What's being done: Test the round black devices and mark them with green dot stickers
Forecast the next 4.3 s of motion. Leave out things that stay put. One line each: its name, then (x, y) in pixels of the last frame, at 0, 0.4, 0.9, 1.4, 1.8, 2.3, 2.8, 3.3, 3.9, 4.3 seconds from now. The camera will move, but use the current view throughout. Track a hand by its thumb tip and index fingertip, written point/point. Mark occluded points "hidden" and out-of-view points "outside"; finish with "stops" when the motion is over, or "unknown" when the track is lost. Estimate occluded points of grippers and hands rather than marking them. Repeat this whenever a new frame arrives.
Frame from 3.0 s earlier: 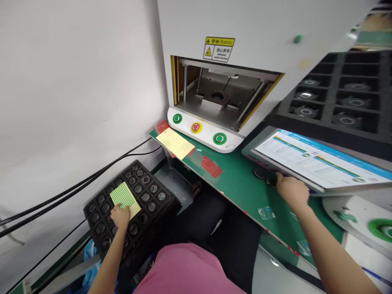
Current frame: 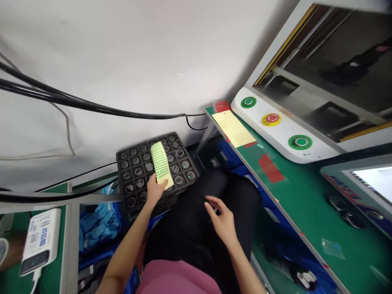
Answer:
sheet of green dot stickers: (161, 164) (190, 168) (191, 169) (189, 167) (188, 154) (167, 126) (171, 127) (175, 129) (173, 130) (165, 129)
green dot sticker: hidden hidden hidden hidden (202, 179) (182, 154) stops
left hand: (167, 179)/(164, 175) (188, 189)/(188, 187) (192, 189)/(193, 194) (191, 186)/(189, 192) (183, 163)/(183, 165) (166, 137)/(164, 137) (172, 141)/(171, 141) (176, 143)/(171, 147) (170, 139)/(168, 145) (164, 137)/(161, 142)
right hand: (205, 201)/(204, 197) (198, 181)/(197, 186) (196, 184)/(194, 181) (195, 182)/(192, 181) (200, 174)/(198, 175) (182, 151)/(182, 154) (184, 149)/(183, 149) (176, 142)/(175, 145) (178, 138)/(177, 141) (180, 145)/(178, 146)

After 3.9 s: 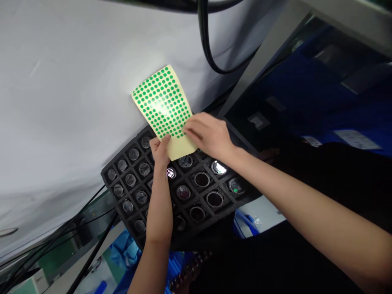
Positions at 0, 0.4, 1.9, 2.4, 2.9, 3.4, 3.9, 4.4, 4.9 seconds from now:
sheet of green dot stickers: (165, 111) (141, 122) (167, 117) (138, 128) (147, 130) (156, 125) (165, 121) (179, 127) (148, 181)
left hand: (167, 133)/(168, 143) (150, 137)/(152, 147) (168, 129)/(165, 147) (144, 134)/(150, 150) (150, 135)/(154, 147) unknown
right hand: (186, 126)/(183, 131) (192, 130)/(189, 134) (180, 135)/(179, 138) (180, 116)/(178, 119) (176, 120)/(174, 119) (183, 133)/(178, 131) (183, 134)/(183, 140) (206, 118)/(210, 115) (212, 145)/(215, 144)

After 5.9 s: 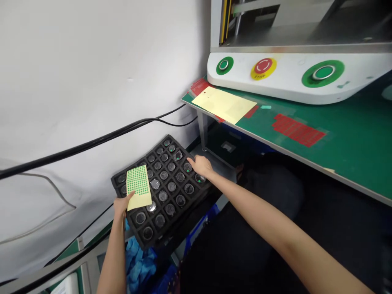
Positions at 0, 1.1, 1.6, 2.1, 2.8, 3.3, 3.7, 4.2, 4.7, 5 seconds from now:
sheet of green dot stickers: (138, 186) (223, 188) (251, 227) (241, 212) (249, 220) outside outside (271, 272) (281, 264) (280, 263)
black foam tray of round devices: (160, 189) (267, 276) (291, 292) outside outside stops
left hand: (130, 191)/(129, 194) (214, 185)/(208, 176) (233, 228)/(218, 201) (222, 205)/(217, 189) (240, 224)/(231, 218) outside outside (275, 282)/(256, 255) (286, 280)/(269, 254) (287, 281)/(270, 256)
right hand: (190, 162)/(194, 160) outside unknown

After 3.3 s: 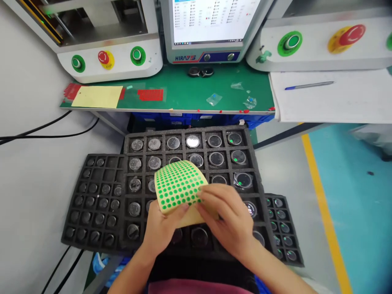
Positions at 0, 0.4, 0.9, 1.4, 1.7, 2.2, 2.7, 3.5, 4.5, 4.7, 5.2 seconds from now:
sheet of green dot stickers: (181, 191) (180, 190) (159, 189) (162, 180) (163, 180) (165, 181) (177, 189) (189, 194) (183, 188) (185, 188) (184, 184)
left hand: (188, 203)/(187, 202) (194, 205)/(189, 218) (157, 192)/(153, 188) (163, 185)/(158, 181) (166, 186)/(161, 181) (169, 188)/(161, 180) (187, 207)/(182, 200) (201, 219)/(204, 223) (189, 205)/(184, 191) (196, 206)/(200, 198) (199, 217)/(209, 205)
right hand: (200, 199)/(197, 193) (200, 205)/(195, 207) (226, 157)/(227, 161) (230, 195)/(230, 202) (263, 193)/(261, 198) (222, 204)/(223, 213) (225, 231)/(226, 240) (215, 218)/(209, 219) (225, 207)/(227, 210) (218, 212)/(214, 211) (212, 213)/(211, 213)

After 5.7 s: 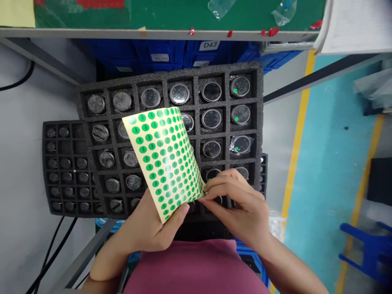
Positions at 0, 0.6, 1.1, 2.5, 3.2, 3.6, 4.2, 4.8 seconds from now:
sheet of green dot stickers: (165, 162) (150, 165) (159, 165) (156, 162) (159, 166) (147, 161) (147, 160) (134, 162)
green dot sticker: hidden hidden hidden hidden hidden (222, 105) (205, 95) (203, 91)
left hand: (184, 205)/(202, 187) (155, 175)/(146, 153) (165, 179)/(164, 163) (155, 176)/(157, 158) (156, 179)/(165, 168) (141, 172)/(140, 157) (141, 172)/(145, 156) (151, 188)/(154, 172)
right hand: (200, 193)/(205, 201) (218, 157)/(218, 162) (208, 150)/(214, 149) (208, 121)/(217, 116) (200, 172)/(194, 175) (221, 112)/(222, 117) (209, 92)/(212, 90) (182, 158)/(177, 161)

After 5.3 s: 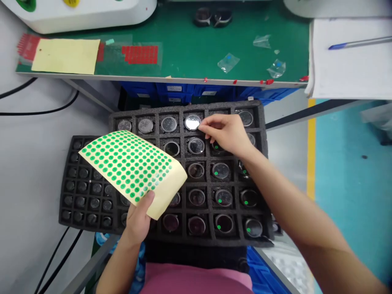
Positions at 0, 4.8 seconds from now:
sheet of green dot stickers: (136, 170) (155, 175)
left hand: (153, 186)/(153, 175) (161, 196)/(160, 199)
right hand: (200, 128)/(200, 131) (186, 181)/(182, 184)

